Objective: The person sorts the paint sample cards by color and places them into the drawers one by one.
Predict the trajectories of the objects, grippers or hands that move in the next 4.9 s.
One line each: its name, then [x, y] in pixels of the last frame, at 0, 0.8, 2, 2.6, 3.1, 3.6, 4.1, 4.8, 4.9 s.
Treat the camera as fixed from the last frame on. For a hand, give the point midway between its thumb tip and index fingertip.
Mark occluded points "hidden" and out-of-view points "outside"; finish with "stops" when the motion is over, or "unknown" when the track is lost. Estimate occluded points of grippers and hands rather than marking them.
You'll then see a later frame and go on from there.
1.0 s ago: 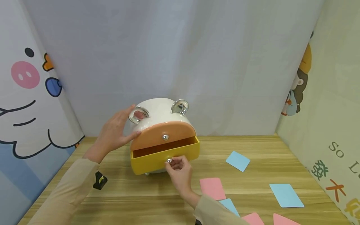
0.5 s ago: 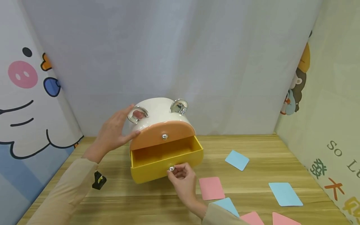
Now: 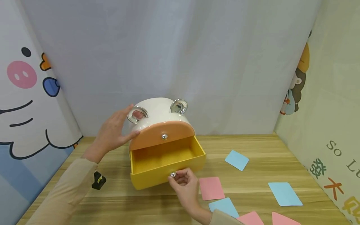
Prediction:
blue paint sample card: [224, 208] [224, 208] [224, 208] [224, 208] [223, 212] [223, 212] [223, 209] [222, 204] [222, 201]
right hand: [170, 172] [171, 176] [215, 190] [217, 205] [217, 206] [221, 205] [220, 202] [220, 186] [220, 183]

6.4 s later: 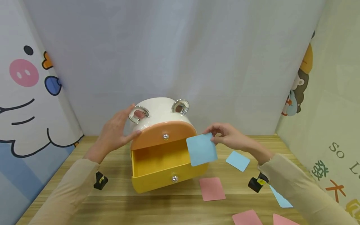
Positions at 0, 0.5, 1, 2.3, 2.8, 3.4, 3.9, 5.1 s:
blue paint sample card: [202, 149] [184, 150] [182, 156] [182, 161] stops
blue paint sample card: [238, 161] [238, 161] [238, 161] [238, 161] [238, 161] [238, 160] [239, 160] [238, 136]
right hand: [203, 136] [188, 137] [184, 146] [223, 140] [234, 154] [235, 159] [237, 157] [239, 129]

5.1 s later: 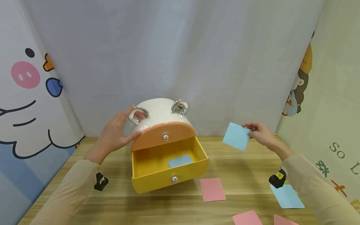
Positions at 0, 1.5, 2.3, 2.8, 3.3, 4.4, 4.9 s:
blue paint sample card: [237, 136] [169, 157] [162, 164] stops
right hand: [239, 129] [173, 145] [166, 153] [186, 142] [239, 151] [276, 190] [276, 190]

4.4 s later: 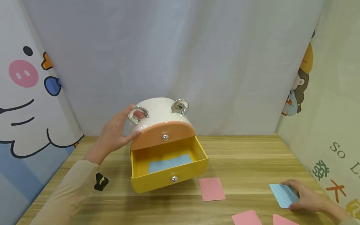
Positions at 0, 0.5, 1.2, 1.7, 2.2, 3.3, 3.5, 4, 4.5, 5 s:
blue paint sample card: [285, 196] [285, 195] [287, 194] [279, 183] [256, 160] [195, 144] [189, 149] [186, 153] [183, 156] [184, 159]
right hand: [276, 190] [276, 189] [279, 183] [273, 168] [253, 146] [197, 131] [191, 135] [187, 141] [185, 145] [187, 138]

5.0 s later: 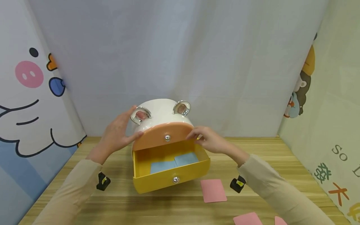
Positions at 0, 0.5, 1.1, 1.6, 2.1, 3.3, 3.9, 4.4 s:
yellow drawer: [172, 166] [172, 166] [172, 166] [171, 166] [170, 165] [167, 155] [165, 151] [165, 151]
right hand: [189, 139] [193, 150] [179, 175] [173, 177] [172, 176] [168, 155] [167, 151] [168, 152]

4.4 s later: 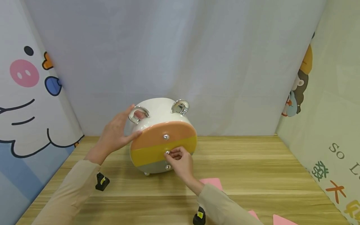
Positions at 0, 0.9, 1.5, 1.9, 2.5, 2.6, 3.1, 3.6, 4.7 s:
gray-green drawer: [163, 166] [163, 166] [165, 165] [165, 166] [167, 170] [167, 170] [169, 175] [170, 178] [171, 178]
right hand: [166, 152] [167, 165] [166, 164] [166, 166] [168, 174] [169, 176] [171, 185] [173, 189] [187, 189]

